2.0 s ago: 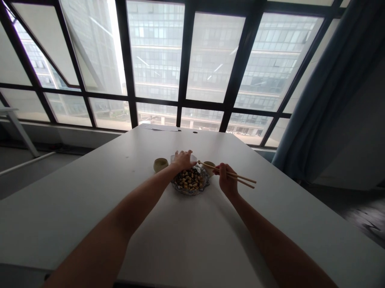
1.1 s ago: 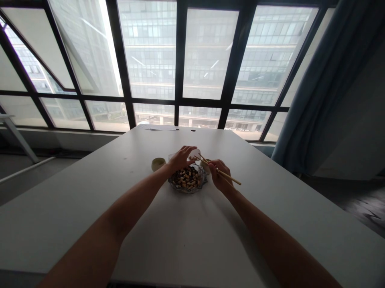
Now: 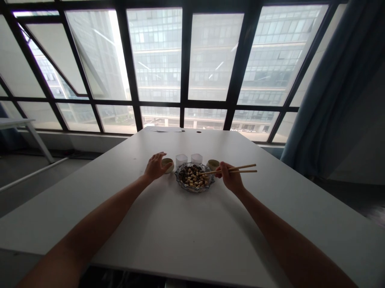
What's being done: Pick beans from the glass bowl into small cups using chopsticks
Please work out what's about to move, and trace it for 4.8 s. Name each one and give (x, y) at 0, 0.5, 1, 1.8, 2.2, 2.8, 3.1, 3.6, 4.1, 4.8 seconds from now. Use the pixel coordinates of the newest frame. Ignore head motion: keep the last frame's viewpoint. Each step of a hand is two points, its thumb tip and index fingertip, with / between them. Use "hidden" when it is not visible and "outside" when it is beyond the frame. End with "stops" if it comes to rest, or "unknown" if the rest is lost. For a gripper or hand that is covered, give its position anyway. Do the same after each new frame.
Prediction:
pair of wooden chopsticks: (231, 170) (237, 172) (221, 193) (233, 176) (232, 175) (223, 157) (223, 155) (220, 167) (223, 166) (232, 164)
left hand: (171, 163)/(167, 154) (172, 170)/(165, 157) (173, 170)/(164, 159) (171, 172)/(167, 158) (172, 168)/(163, 158) (172, 167)/(164, 157) (172, 167)/(164, 158) (172, 167)/(164, 158) (172, 164)/(165, 154) (185, 160)/(183, 148)
right hand: (222, 162)/(217, 171) (229, 161)/(222, 168) (207, 183)/(204, 185) (222, 164)/(216, 170) (222, 164)/(217, 170) (213, 149)/(212, 156) (214, 147)/(212, 155) (212, 160)/(211, 166) (215, 158)/(213, 165) (225, 155)/(220, 163)

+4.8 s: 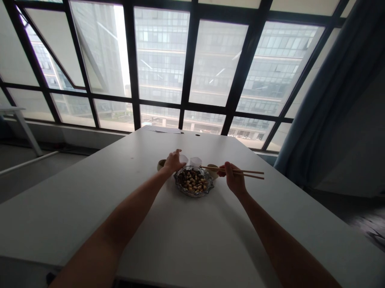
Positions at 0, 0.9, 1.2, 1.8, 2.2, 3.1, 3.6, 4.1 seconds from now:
pair of wooden chopsticks: (233, 171) (220, 176) (225, 177) (221, 177) (221, 177) (228, 173) (219, 183) (229, 174)
small clear plastic cup: (182, 161) (196, 158) (188, 154) (180, 160) stops
left hand: (185, 163)/(183, 151) (196, 165)/(197, 150) (189, 159)/(188, 147) (183, 162)/(178, 153) (178, 160)/(172, 154) (168, 170)/(164, 160) (170, 174)/(167, 160) (166, 174)/(165, 160)
right hand: (227, 162)/(220, 168) (211, 170)/(208, 172) (216, 168)/(212, 172) (212, 170)/(211, 177) (211, 170)/(211, 177) (218, 164)/(215, 173) (207, 176)/(208, 183) (220, 165)/(214, 172)

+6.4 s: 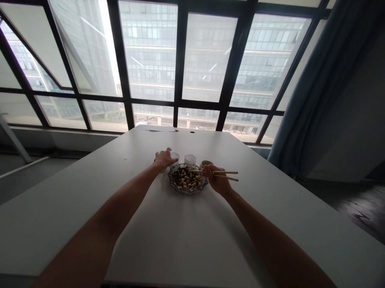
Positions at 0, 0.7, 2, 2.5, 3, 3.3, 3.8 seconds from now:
pair of wooden chopsticks: (214, 173) (224, 167) (215, 177) (198, 185) (212, 172) (206, 177) (204, 179)
left hand: (178, 159)/(171, 150) (166, 168)/(158, 156) (162, 173)/(160, 159) (164, 170)/(162, 156) (166, 172)/(162, 158) (165, 170)/(158, 159) (164, 169)/(157, 158)
right hand: (205, 166)/(204, 173) (219, 160)/(215, 166) (203, 171)/(204, 177) (190, 180)/(186, 177) (199, 164)/(196, 170) (194, 172)/(194, 179) (192, 174)/(192, 181)

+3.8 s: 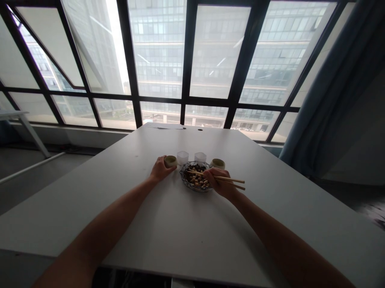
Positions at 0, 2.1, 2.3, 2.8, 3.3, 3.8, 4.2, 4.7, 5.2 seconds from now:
pair of wooden chopsticks: (218, 178) hidden (220, 175) (225, 171) (223, 170) (226, 177) (231, 174) (228, 173) (232, 168)
small clear plastic cup: (182, 158) (182, 158) (182, 158) (182, 158) (182, 158) (183, 156) (186, 152) (192, 153) (186, 151)
left hand: (175, 166)/(167, 156) (172, 165)/(165, 154) (172, 165)/(164, 154) (171, 165)/(165, 154) (171, 165)/(164, 154) (186, 158)/(180, 148) (187, 156)/(183, 143) (192, 159)/(192, 145) (187, 156)/(184, 145)

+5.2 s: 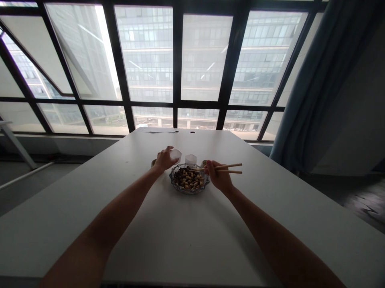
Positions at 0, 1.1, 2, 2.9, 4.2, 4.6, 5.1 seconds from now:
pair of wooden chopsticks: (218, 168) (217, 172) (221, 166) (223, 166) (219, 167) (188, 166) (199, 177)
small green ceramic cup: (154, 163) (158, 166) hidden (159, 166) stops
left hand: (177, 159)/(173, 148) (163, 169)/(153, 159) unknown
right hand: (208, 162)/(205, 171) (204, 167)/(210, 177) (210, 160)/(211, 168) (213, 157)/(213, 167) (210, 157)/(207, 166) (177, 159)/(180, 168) (189, 169)/(193, 179)

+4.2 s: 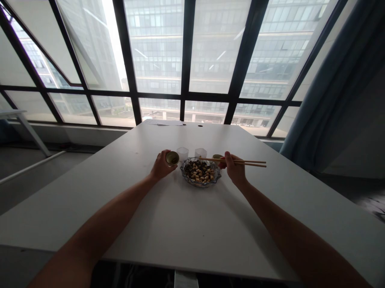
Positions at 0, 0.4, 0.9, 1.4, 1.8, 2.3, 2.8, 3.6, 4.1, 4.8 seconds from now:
pair of wooden chopsticks: (233, 162) (202, 159) (213, 172) (211, 165) (232, 166) (227, 169) (230, 167) (234, 163) (224, 169) (231, 164)
glass bowl of beans: (200, 172) (200, 172) (200, 172) (194, 168) stops
left hand: (175, 165)/(170, 152) (176, 166)/(172, 153) (176, 166)/(171, 153) (174, 163)/(167, 152) (173, 162)/(164, 150) (180, 165)/(181, 162) (179, 165)/(182, 162) (177, 161)/(178, 156) (173, 162)/(164, 152) (171, 165)/(168, 153)
right hand: (224, 152)/(219, 160) (191, 151)/(193, 161) (203, 163)/(205, 173) (202, 157)/(203, 166) (220, 158)/(217, 166) (214, 163)/(213, 172) (220, 159)/(219, 168) (227, 153)/(222, 162) (214, 162)/(213, 170) (225, 155)/(221, 162)

